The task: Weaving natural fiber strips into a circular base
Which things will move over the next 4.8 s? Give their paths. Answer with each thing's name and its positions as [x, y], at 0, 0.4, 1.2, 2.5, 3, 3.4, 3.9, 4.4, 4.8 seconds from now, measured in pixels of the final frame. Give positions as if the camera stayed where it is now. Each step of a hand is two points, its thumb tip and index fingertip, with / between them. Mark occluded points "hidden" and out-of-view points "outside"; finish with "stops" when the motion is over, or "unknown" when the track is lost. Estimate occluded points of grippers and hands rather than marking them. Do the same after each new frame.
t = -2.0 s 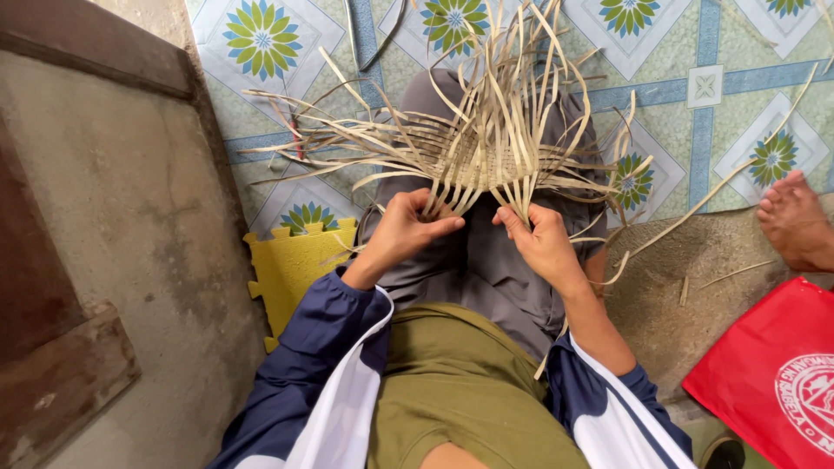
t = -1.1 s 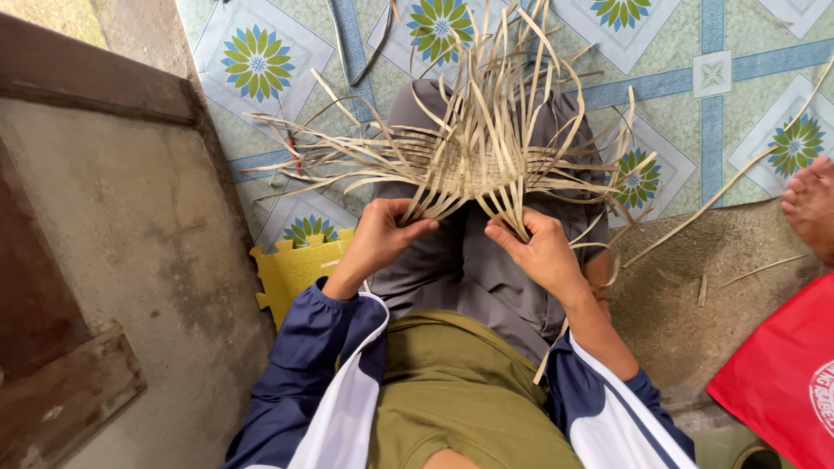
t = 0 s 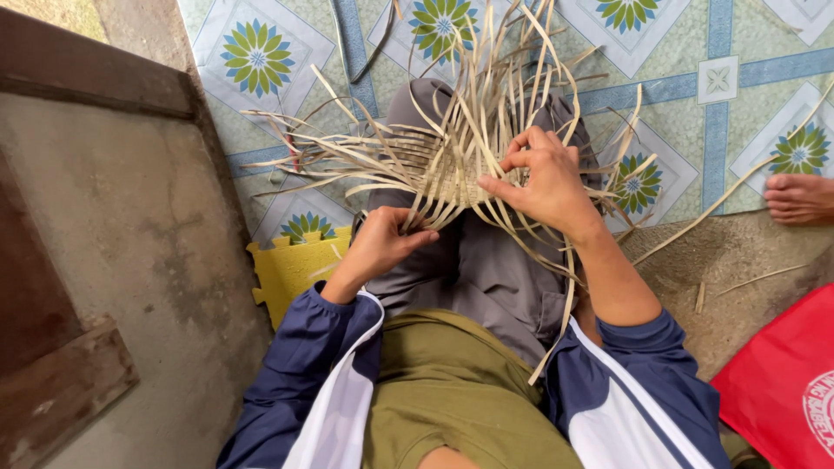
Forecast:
woven fiber strip base: [468, 169] [462, 165] [473, 156] [486, 155] [488, 155] [485, 152] [470, 160] [481, 162] [484, 161]
left hand: [436, 239]/[428, 236] [412, 185]/[408, 174] [465, 187]/[455, 169] [478, 173]/[466, 168] [481, 135]/[473, 137] [486, 208]/[473, 199] [472, 214]/[482, 222] [441, 183]/[429, 188] [467, 190]/[454, 195]
right hand: [487, 183]/[503, 180] [480, 180]/[491, 178] [480, 174]/[487, 172] [477, 190]/[485, 169] [470, 187]/[489, 182] [469, 178]/[480, 181] stops

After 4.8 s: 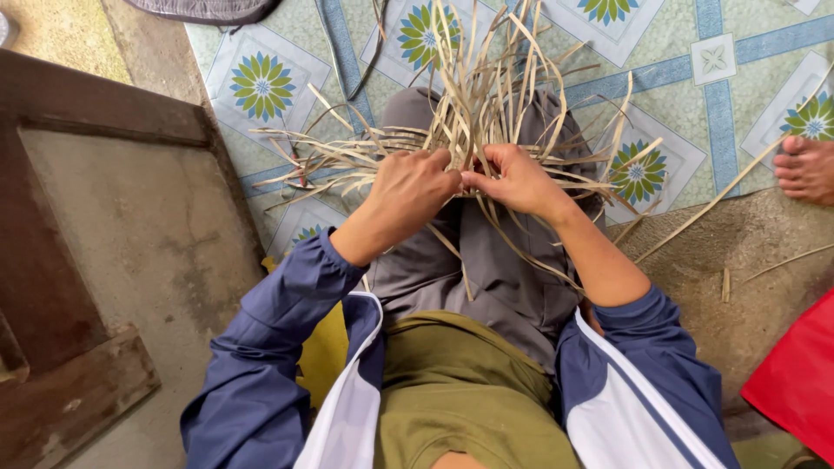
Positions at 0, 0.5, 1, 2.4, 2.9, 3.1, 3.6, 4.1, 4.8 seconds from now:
right hand: [458, 177]/[470, 179] [462, 169]/[479, 184] [458, 180]/[468, 176] [487, 173]/[494, 169] [487, 161]/[489, 144] [497, 134]/[499, 118] [499, 170]/[500, 163] [495, 198]/[493, 192] [468, 209]/[477, 182]

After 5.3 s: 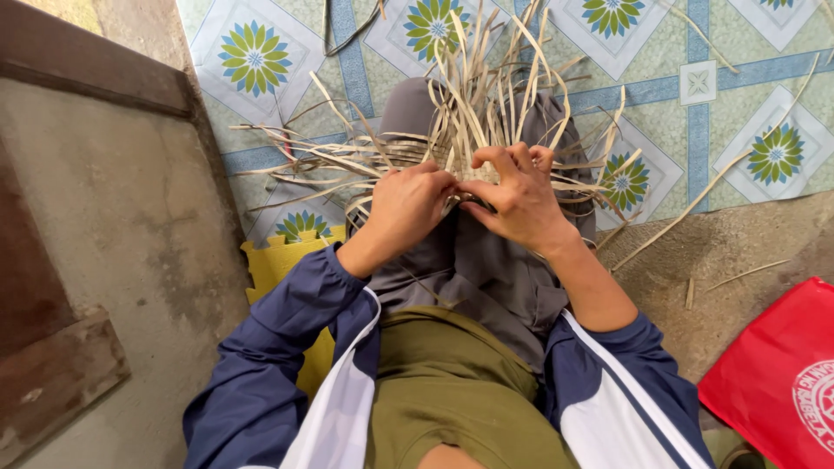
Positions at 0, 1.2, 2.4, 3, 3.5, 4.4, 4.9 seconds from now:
left hand: [452, 192]/[450, 191] [423, 203]/[431, 167] [434, 209]/[431, 177] [402, 200]/[399, 188] [395, 198]/[388, 151] [422, 173]/[414, 165] [426, 205]/[407, 201]

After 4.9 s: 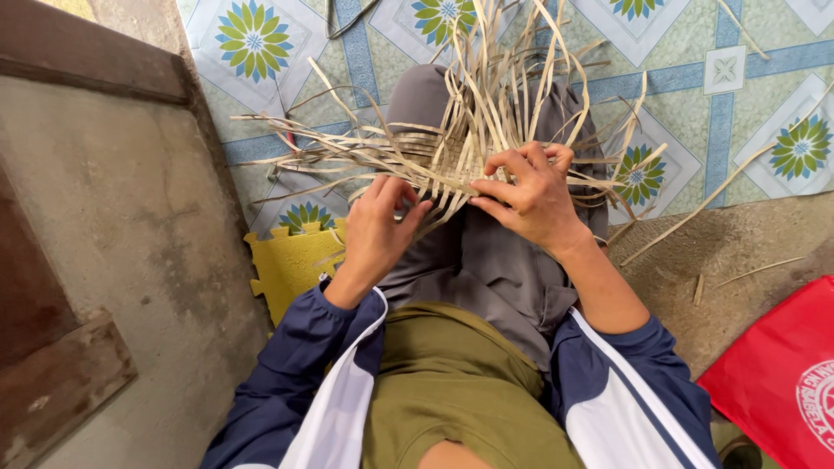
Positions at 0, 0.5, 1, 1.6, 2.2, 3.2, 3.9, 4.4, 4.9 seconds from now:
left hand: [432, 204]/[412, 200] [453, 211]/[433, 208] [459, 199]/[453, 208] [456, 219]/[462, 217] [492, 267]/[494, 254] [471, 196]/[453, 192] [441, 193]/[434, 189] [426, 183]/[430, 178] [430, 177]/[427, 177]
right hand: [473, 195]/[479, 184] [472, 196]/[478, 185] [471, 202]/[477, 183] [473, 198]/[484, 186] [471, 212]/[471, 212] [495, 190]/[496, 183] [481, 175]/[489, 169] [486, 164]/[492, 157] [492, 159]/[499, 144]

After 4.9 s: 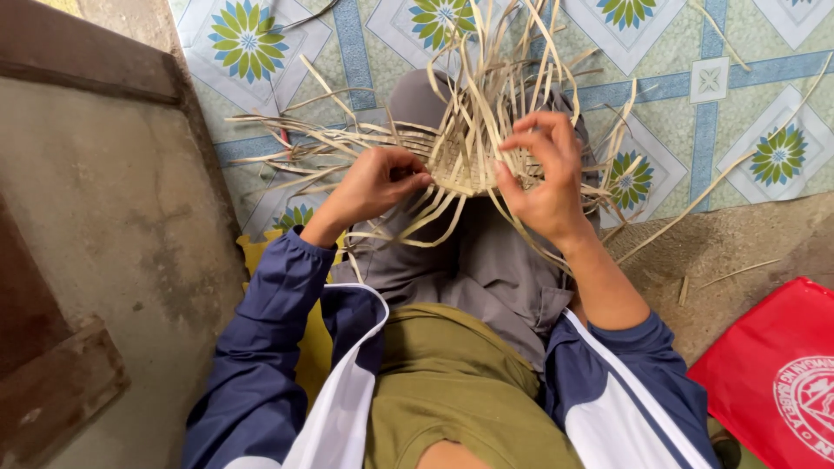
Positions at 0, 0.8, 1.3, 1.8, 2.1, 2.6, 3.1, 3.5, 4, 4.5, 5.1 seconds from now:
left hand: [431, 183]/[427, 182] [424, 181]/[424, 183] [429, 182]/[425, 186] [426, 188]/[422, 190] [428, 186]/[422, 193] [437, 197]/[430, 203] [435, 206]/[434, 206] [441, 209]/[435, 208] [444, 205]/[439, 206] [447, 211]/[449, 210] [450, 222]/[446, 218]
right hand: [492, 165]/[501, 151] [466, 192]/[472, 177] [439, 175]/[448, 171] [433, 177]/[439, 174] [425, 205]/[430, 208] [438, 221]/[438, 202] [451, 193]/[453, 189] [455, 159]/[486, 161] [443, 203]/[454, 202] [444, 229]/[453, 226] [460, 195]/[466, 199]

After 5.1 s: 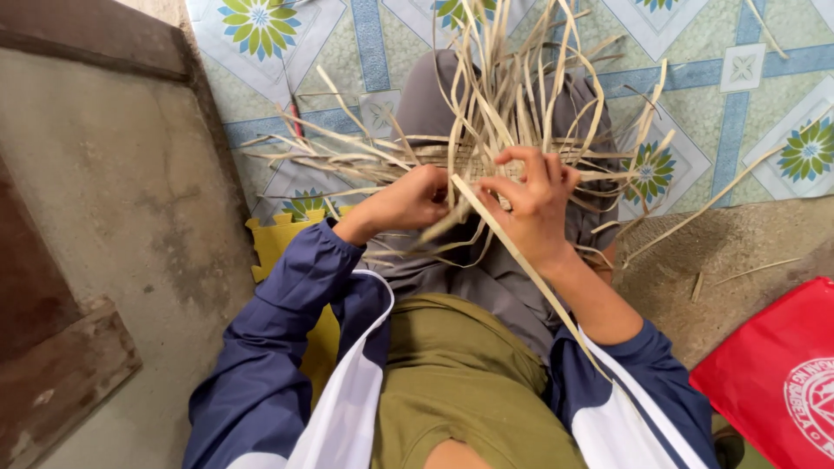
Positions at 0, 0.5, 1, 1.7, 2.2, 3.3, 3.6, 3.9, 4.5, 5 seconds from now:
left hand: [465, 212]/[461, 208] [482, 200]/[481, 193] [475, 207]/[474, 200] [481, 220]/[483, 207] [491, 213]/[492, 202] [497, 220]/[491, 202] [498, 222]/[491, 201] [495, 219]/[492, 205] [499, 225]/[500, 202] [492, 217]/[493, 201]
right hand: [476, 185]/[483, 190] [489, 192]/[498, 185] [469, 216]/[479, 226] [483, 192]/[484, 191] [496, 198]/[496, 192] [498, 221]/[501, 211] [497, 204]/[501, 202] [497, 207]/[499, 180] [498, 209]/[502, 198] [499, 201]/[506, 199]

